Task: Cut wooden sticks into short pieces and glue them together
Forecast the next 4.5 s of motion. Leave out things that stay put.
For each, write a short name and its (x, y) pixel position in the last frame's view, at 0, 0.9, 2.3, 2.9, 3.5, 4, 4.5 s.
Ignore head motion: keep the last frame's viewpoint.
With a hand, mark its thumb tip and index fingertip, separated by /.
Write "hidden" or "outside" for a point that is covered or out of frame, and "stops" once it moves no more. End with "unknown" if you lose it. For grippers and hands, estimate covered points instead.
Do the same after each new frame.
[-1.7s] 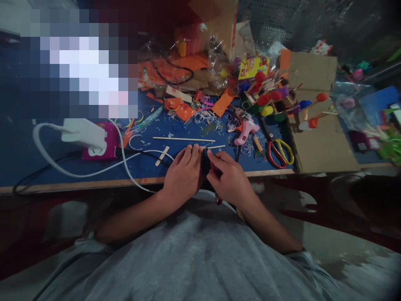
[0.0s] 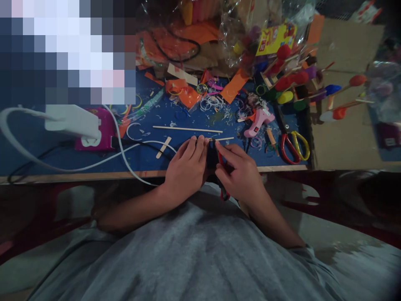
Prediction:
red and black utility knife: (220, 165) (222, 162) (220, 102) (217, 102) (233, 96) (227, 128) (222, 130)
thin wooden stick: (211, 140) (210, 139) (208, 131) (208, 132) (206, 126) (206, 119) (207, 119)
left hand: (206, 162)/(207, 141) (206, 160)/(208, 139) (201, 120)/(197, 122) (201, 126)/(200, 128) (199, 125)/(195, 130) (200, 121)/(197, 125) (201, 122)/(198, 126)
right hand: (218, 165)/(209, 142) (219, 159)/(208, 139) (226, 105)/(213, 97) (218, 130)/(216, 134) (235, 107)/(228, 96) (234, 138)/(216, 116) (228, 141)/(212, 120)

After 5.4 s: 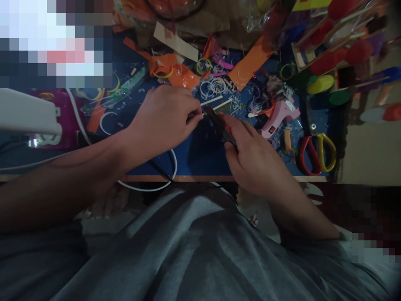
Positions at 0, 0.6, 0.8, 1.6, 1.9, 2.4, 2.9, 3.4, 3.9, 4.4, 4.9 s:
red and black utility knife: (222, 130) (222, 130) (220, 131) (215, 132) (216, 133) (212, 135) (212, 137) (212, 136) (210, 134) (212, 138) (210, 135)
left hand: (198, 117)/(196, 120) (199, 117)/(197, 120) (199, 116)/(197, 120) (196, 115)/(192, 123) (196, 116)/(192, 123) (199, 138)/(197, 112) (204, 141)/(199, 108) (204, 141)/(198, 107) (206, 141)/(197, 105) stops
right hand: (229, 144)/(217, 115) (229, 144)/(216, 114) (228, 145)/(215, 115) (225, 145)/(213, 114) (228, 148)/(214, 116) (224, 139)/(210, 108) (224, 144)/(212, 112) (222, 142)/(212, 111) stops

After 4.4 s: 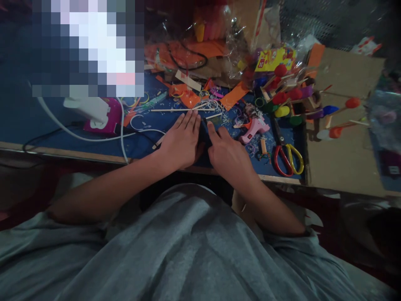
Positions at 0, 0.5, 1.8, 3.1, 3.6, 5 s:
red and black utility knife: (208, 139) (206, 136) (207, 138) (218, 92) hidden hidden
thin wooden stick: (202, 119) (203, 117) (203, 119) (201, 112) (202, 104) (207, 107)
left hand: (203, 140)/(199, 116) (203, 141)/(198, 115) (203, 141)/(199, 114) (192, 112)/(191, 113) (196, 108)/(196, 104) (204, 106)/(199, 117)
right hand: (214, 141)/(209, 120) (214, 140)/(209, 119) (214, 142)/(208, 121) (213, 103)/(201, 105) (213, 103)/(209, 107) (211, 106)/(208, 113)

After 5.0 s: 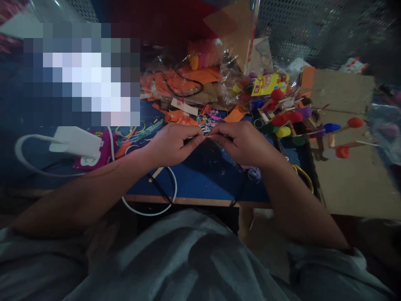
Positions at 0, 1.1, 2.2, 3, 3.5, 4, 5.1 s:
thin wooden stick: (207, 137) (207, 142) (208, 143) (207, 141) (208, 146) stops
left hand: (203, 138)/(198, 146) (205, 143)/(202, 153) (206, 145)/(202, 155) (204, 143)/(201, 151) (207, 148)/(206, 157) (212, 150)/(206, 159) (206, 148)/(196, 156)
right hand: (211, 137)/(208, 142) (204, 145)/(206, 153) (208, 149)/(209, 155) (203, 144)/(210, 152) (208, 151)/(211, 159) (209, 152)/(213, 161) (205, 148)/(214, 157)

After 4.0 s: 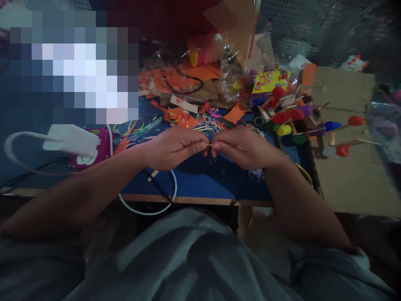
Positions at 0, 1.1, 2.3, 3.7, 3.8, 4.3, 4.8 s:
red and black utility knife: hidden hidden hidden (233, 125) (234, 126) (218, 154) (215, 154)
thin wooden stick: (209, 145) (209, 142) (200, 118) (200, 121) (202, 124) (199, 139) (196, 140)
short wooden stick piece: hidden hidden (215, 116) (209, 143) (209, 143) hidden hidden
left hand: (213, 148)/(207, 157) (206, 146)/(196, 154) (204, 120)/(204, 123) (199, 125)/(200, 122) (199, 129)/(202, 126) (193, 143)/(196, 142) (190, 143)/(193, 144)
right hand: (210, 150)/(214, 159) (206, 146)/(215, 156) (213, 120)/(204, 116) (235, 134)/(239, 130) (233, 134)/(238, 133) (216, 159)/(210, 136) (215, 159)/(205, 138)

